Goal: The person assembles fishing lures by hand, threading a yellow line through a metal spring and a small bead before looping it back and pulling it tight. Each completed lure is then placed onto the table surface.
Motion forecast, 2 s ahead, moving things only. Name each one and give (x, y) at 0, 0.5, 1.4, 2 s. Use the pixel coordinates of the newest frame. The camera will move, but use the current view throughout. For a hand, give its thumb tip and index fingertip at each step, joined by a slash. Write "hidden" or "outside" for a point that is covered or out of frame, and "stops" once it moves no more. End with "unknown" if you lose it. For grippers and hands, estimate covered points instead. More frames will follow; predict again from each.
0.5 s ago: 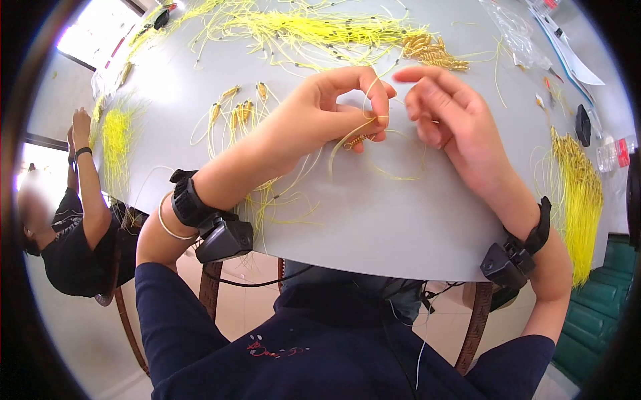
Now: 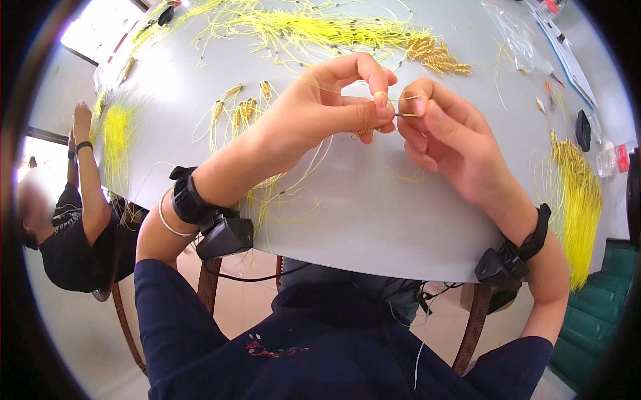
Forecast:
yellow line lure with gold spring and bead: (369, 129) (401, 154) (411, 139) (388, 104)
left hand: (390, 112)/(372, 104) (390, 180)/(426, 117) (408, 149)/(375, 156) (384, 108)/(389, 99)
right hand: (430, 110)/(412, 117) (482, 61)/(474, 66) (474, 72)/(465, 75) (417, 105)/(417, 91)

